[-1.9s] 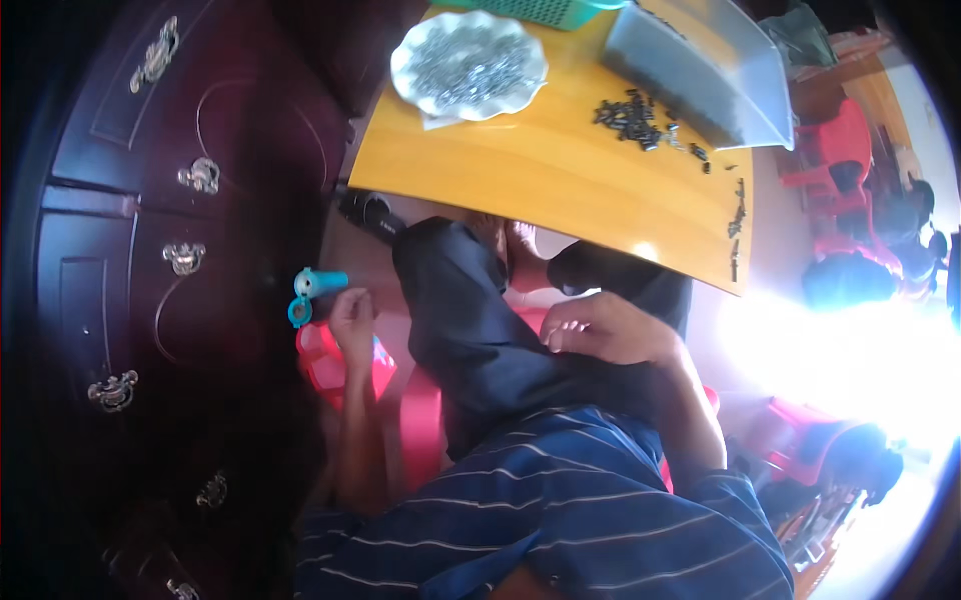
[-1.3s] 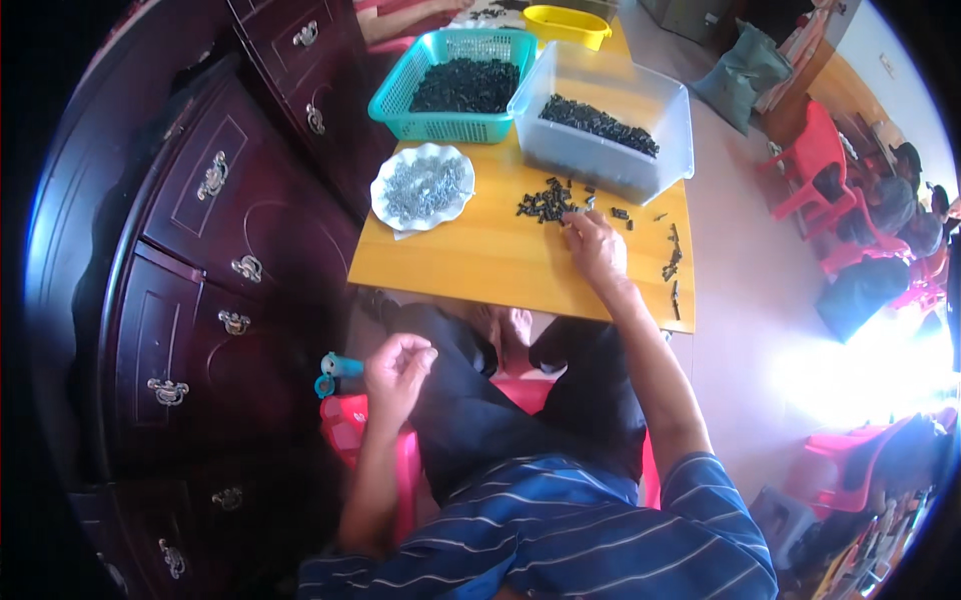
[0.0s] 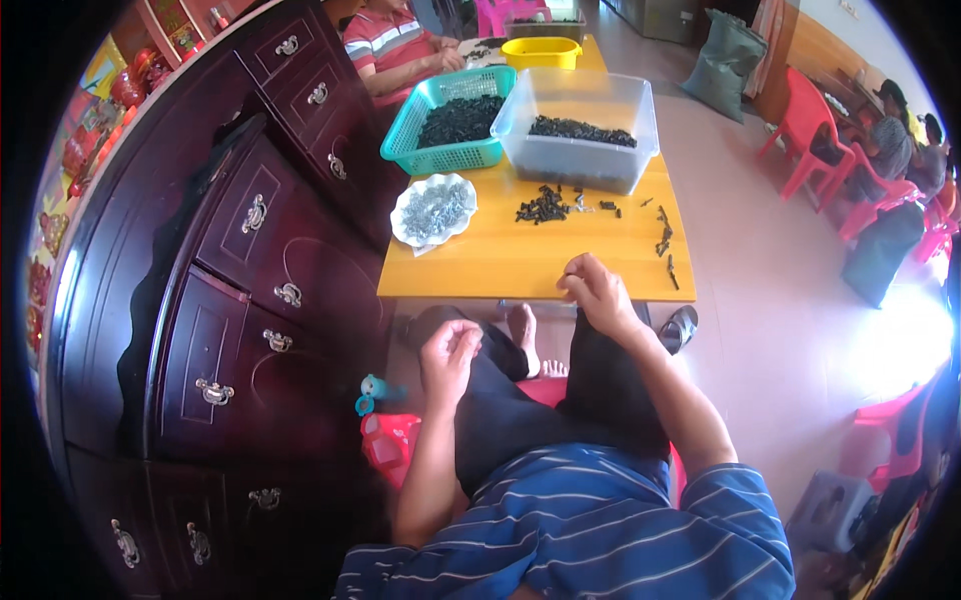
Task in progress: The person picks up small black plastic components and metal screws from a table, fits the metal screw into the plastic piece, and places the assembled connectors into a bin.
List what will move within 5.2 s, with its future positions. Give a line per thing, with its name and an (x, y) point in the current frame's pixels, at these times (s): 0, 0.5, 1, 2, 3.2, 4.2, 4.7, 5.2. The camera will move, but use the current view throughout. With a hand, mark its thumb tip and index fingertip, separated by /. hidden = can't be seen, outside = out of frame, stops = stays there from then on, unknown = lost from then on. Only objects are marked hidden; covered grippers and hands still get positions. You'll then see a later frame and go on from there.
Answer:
small black plastic connector: hidden (547, 320) (563, 307) (571, 302) (569, 306) (575, 300) stops
small silver metal screw: (503, 322) (540, 317) (560, 306) hidden hidden hidden hidden hidden
left hand: (474, 326)/(475, 325) (538, 310)/(535, 308) (560, 302)/(555, 294) (499, 232)/(501, 219) (564, 299)/(566, 296) (573, 311)/(581, 275) (583, 307)/(581, 284) (578, 308)/(577, 285)
right hand: (570, 276)/(574, 271) (552, 321)/(547, 312) (568, 306)/(563, 303) (579, 301)/(573, 300) (578, 301)/(572, 303) (588, 296)/(577, 297) stops

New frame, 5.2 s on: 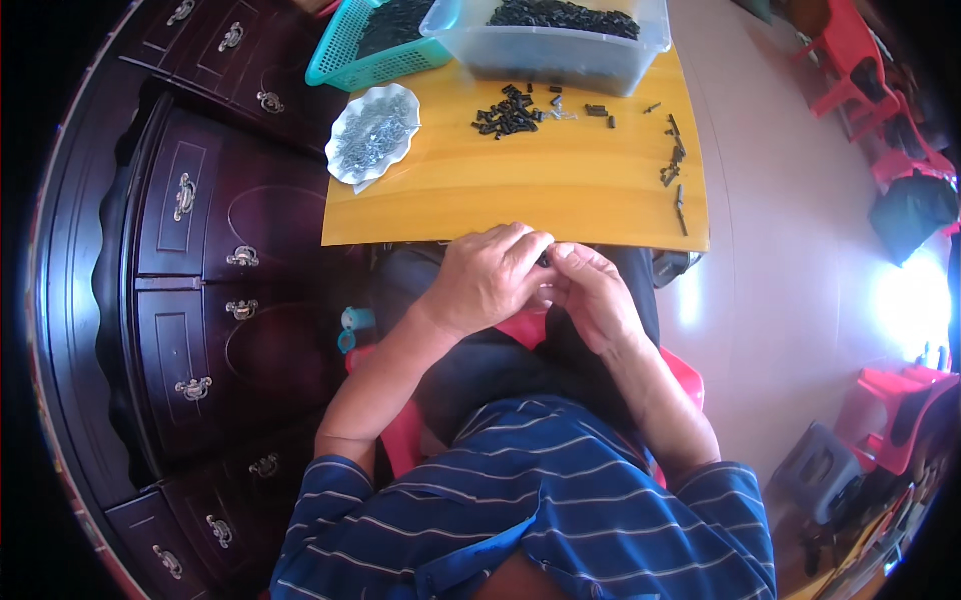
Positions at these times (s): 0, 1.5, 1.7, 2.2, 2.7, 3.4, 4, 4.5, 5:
left hand: (547, 265)/(545, 236) (535, 317)/(527, 316) (535, 314)/(526, 312) (529, 313)/(520, 311) (481, 277)/(458, 249) (450, 259)/(463, 250) (430, 256)/(450, 252) (435, 255)/(452, 250) (449, 260)/(457, 248)
right hand: (563, 246)/(548, 251) (560, 123)/(563, 119) (553, 126)/(555, 119) (556, 126)/(563, 122) (482, 246)/(480, 244) (581, 122)/(582, 113) (591, 114)/(593, 112) (584, 137)/(588, 133) (470, 233)/(470, 233)

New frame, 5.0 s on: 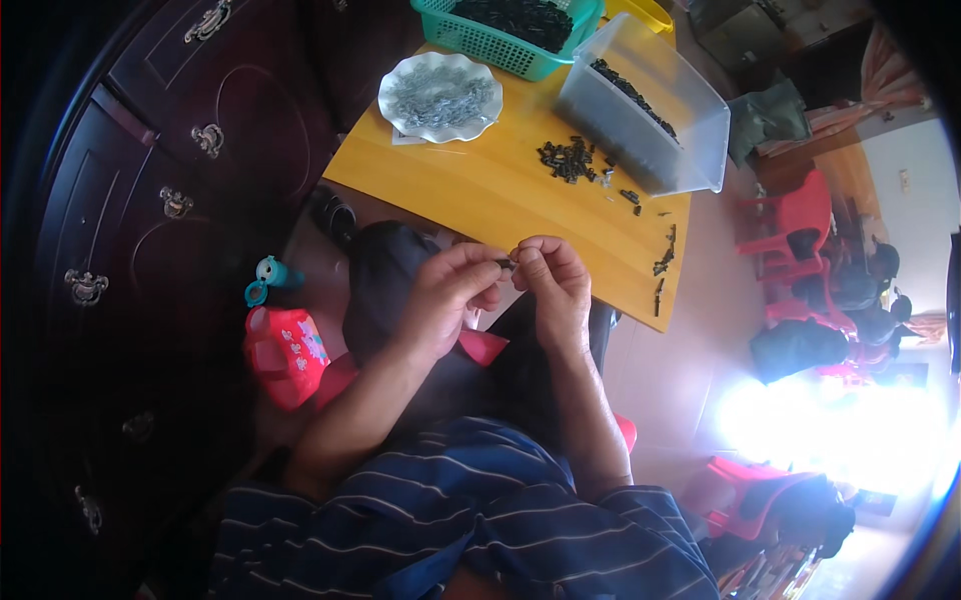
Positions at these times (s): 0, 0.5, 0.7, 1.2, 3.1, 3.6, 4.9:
right hand: (527, 247)/(522, 246) (524, 259)/(519, 255) (513, 268)/(512, 260) (608, 219)/(613, 211) (572, 185)/(577, 182) (573, 198)/(576, 194) (524, 285)/(525, 282)

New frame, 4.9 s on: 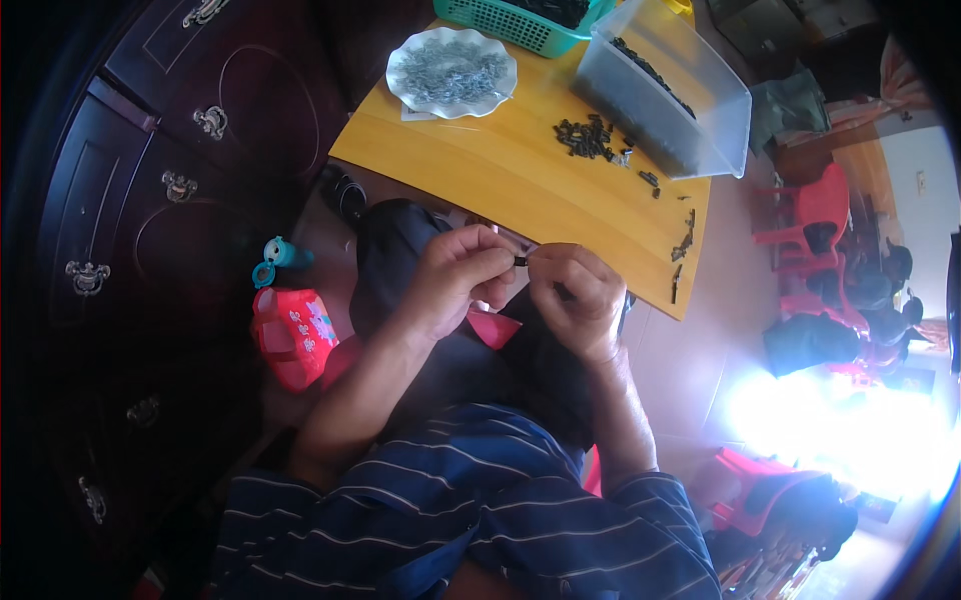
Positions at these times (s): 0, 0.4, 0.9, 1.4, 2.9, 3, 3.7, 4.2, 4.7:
small black plastic connector: (521, 261) (528, 265) (527, 271) (533, 266) (539, 231) (532, 232) hidden hidden hidden
left hand: (506, 246)/(510, 249) (505, 249)/(511, 253) (518, 251)/(520, 258) (525, 274)/(542, 236) (524, 286)/(522, 251) (524, 288)/(521, 257) (527, 298)/(523, 284) (524, 299)/(524, 289) unknown
right hand: (539, 267)/(540, 264) (535, 272)/(537, 254) (542, 272)/(529, 263) (539, 266)/(520, 266) (549, 231)/(548, 223) (543, 226)/(541, 218) (614, 150)/(615, 146) (641, 150)/(636, 143) (626, 145)/(630, 144)

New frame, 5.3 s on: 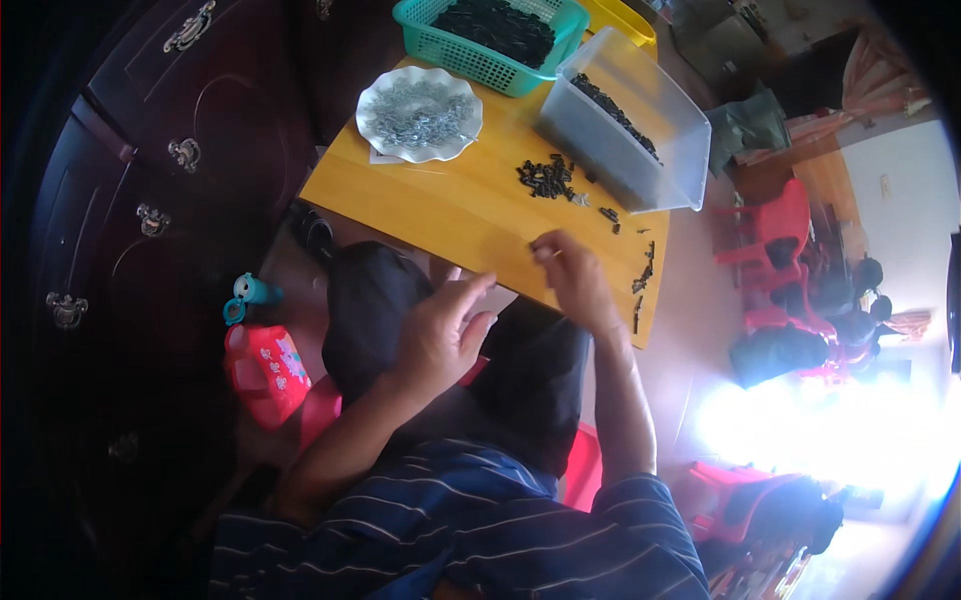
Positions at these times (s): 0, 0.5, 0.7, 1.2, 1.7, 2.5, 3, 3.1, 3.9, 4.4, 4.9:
left hand: (485, 312)/(495, 277) (484, 306)/(487, 299) (484, 302)/(487, 297) (483, 295)/(486, 291) (491, 307)/(494, 298) (485, 306)/(488, 301) (487, 305)/(485, 298) (487, 303)/(483, 298) (483, 296)/(481, 301) (481, 299)/(480, 302) (487, 301)/(484, 295)
right hand: (543, 245)/(541, 243) (552, 235)/(550, 236) (598, 204)/(601, 199) (594, 213)/(599, 214) (505, 302)/(497, 312) (503, 304)/(489, 317) (501, 309)/(496, 311) (498, 311)/(498, 311) (572, 209)/(577, 210) (557, 243)/(564, 240) (507, 298)/(495, 305)

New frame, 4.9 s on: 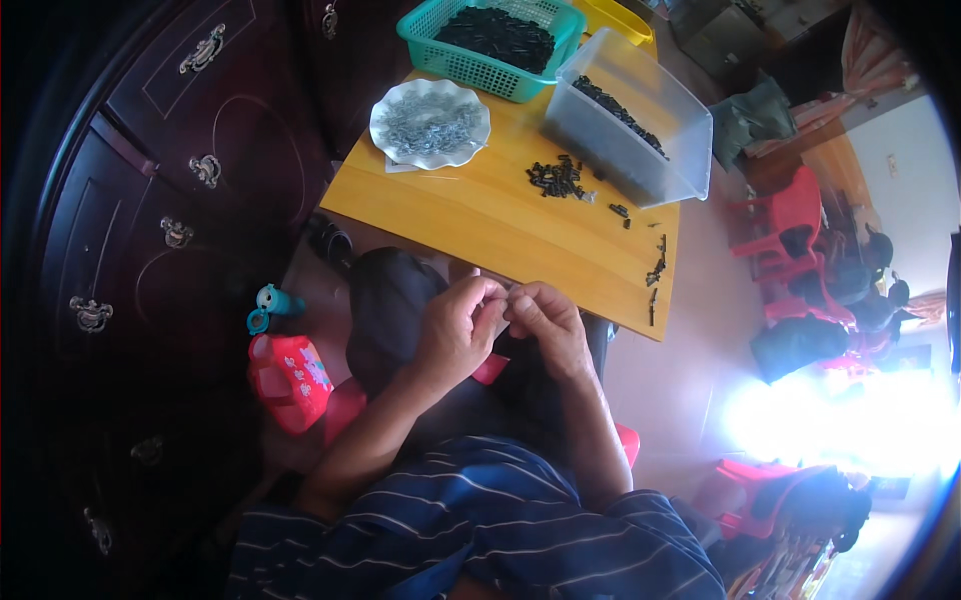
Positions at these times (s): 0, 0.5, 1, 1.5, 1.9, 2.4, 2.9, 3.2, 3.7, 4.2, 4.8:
small black plastic piece: hidden hidden hidden hidden hidden hidden hidden (538, 256) (522, 293) (517, 297) hidden
right hand: (521, 293)/(510, 301) (531, 287)/(522, 294) (525, 294)/(521, 298) (520, 284)/(520, 283) (542, 181)/(544, 178) (536, 166)/(540, 170) (555, 184)/(558, 182) (542, 258)/(541, 249) (530, 292)/(525, 287) (520, 298)/(523, 295) (515, 295)/(521, 299)

